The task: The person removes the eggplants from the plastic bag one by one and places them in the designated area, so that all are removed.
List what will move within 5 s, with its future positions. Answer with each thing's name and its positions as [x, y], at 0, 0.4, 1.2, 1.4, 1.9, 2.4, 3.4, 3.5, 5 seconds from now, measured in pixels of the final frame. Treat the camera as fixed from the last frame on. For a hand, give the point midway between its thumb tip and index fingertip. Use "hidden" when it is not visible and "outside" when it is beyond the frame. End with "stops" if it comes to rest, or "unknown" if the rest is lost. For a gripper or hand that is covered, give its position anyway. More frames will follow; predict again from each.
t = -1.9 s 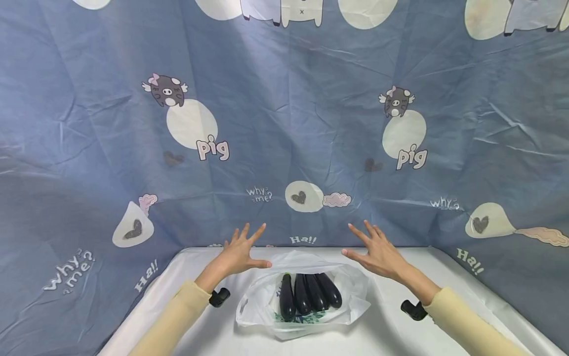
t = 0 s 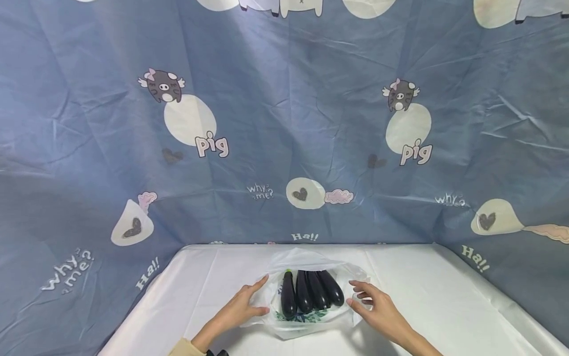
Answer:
left hand: [263, 292] [267, 299] [265, 285] [268, 282] [271, 281] [272, 278] [270, 280] [270, 281] [272, 285]
right hand: [342, 291] [340, 294] [339, 282] [337, 279] [337, 271] [335, 276] [334, 277] [334, 278] [329, 290]

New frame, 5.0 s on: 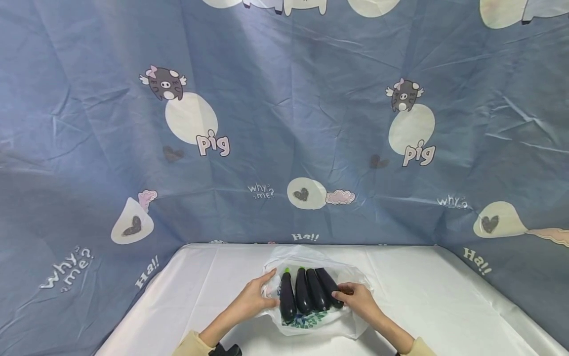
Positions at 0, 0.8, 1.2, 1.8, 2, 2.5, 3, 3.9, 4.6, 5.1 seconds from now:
dark purple eggplant: [330, 288] [331, 288] [333, 288] [337, 290] [339, 291] [340, 297] [349, 299] [382, 278] [393, 271] [394, 274]
right hand: [329, 291] [331, 292] [333, 292] [339, 296] [341, 298] [346, 303] [356, 307] [386, 286] [395, 278] [396, 280]

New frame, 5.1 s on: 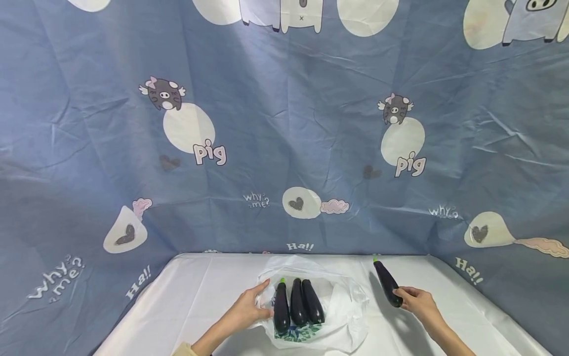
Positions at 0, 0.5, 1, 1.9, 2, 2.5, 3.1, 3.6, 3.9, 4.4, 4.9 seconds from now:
dark purple eggplant: [389, 283] [386, 287] [386, 290] [383, 292] stops
right hand: [390, 289] [388, 292] [387, 294] [386, 297] [386, 298] [387, 298] [389, 289] [391, 275] [383, 272] [371, 267] [356, 265]

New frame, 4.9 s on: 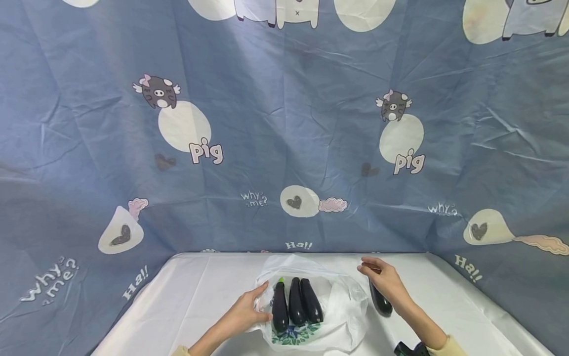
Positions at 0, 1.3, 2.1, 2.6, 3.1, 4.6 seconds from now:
right hand: [354, 264] [318, 282] [310, 295] [310, 298] [309, 301] [309, 305]

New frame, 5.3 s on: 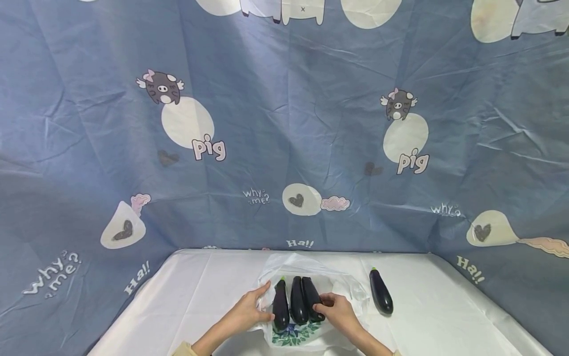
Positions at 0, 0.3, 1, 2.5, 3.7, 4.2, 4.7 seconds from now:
dark purple eggplant: [313, 300] [315, 300] [319, 301] [324, 312] [340, 302] [349, 297] [364, 289]
right hand: [311, 302] [313, 301] [317, 304] [325, 315] [342, 306] [351, 303] [365, 294]

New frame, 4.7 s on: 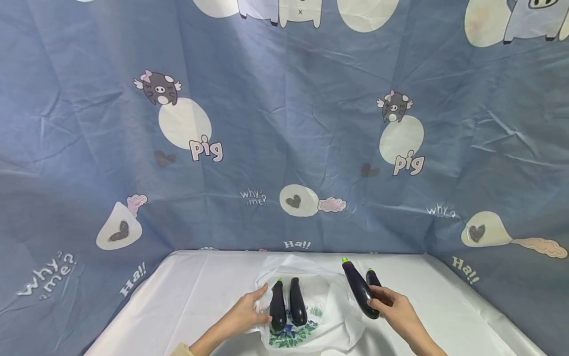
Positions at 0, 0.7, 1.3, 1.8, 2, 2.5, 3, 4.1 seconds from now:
dark purple eggplant: [361, 290] [378, 284] [393, 287] [396, 290] [396, 291] stops
right hand: [362, 294] [377, 289] [391, 288] [395, 292] [395, 294] [394, 296] [395, 298] [399, 294]

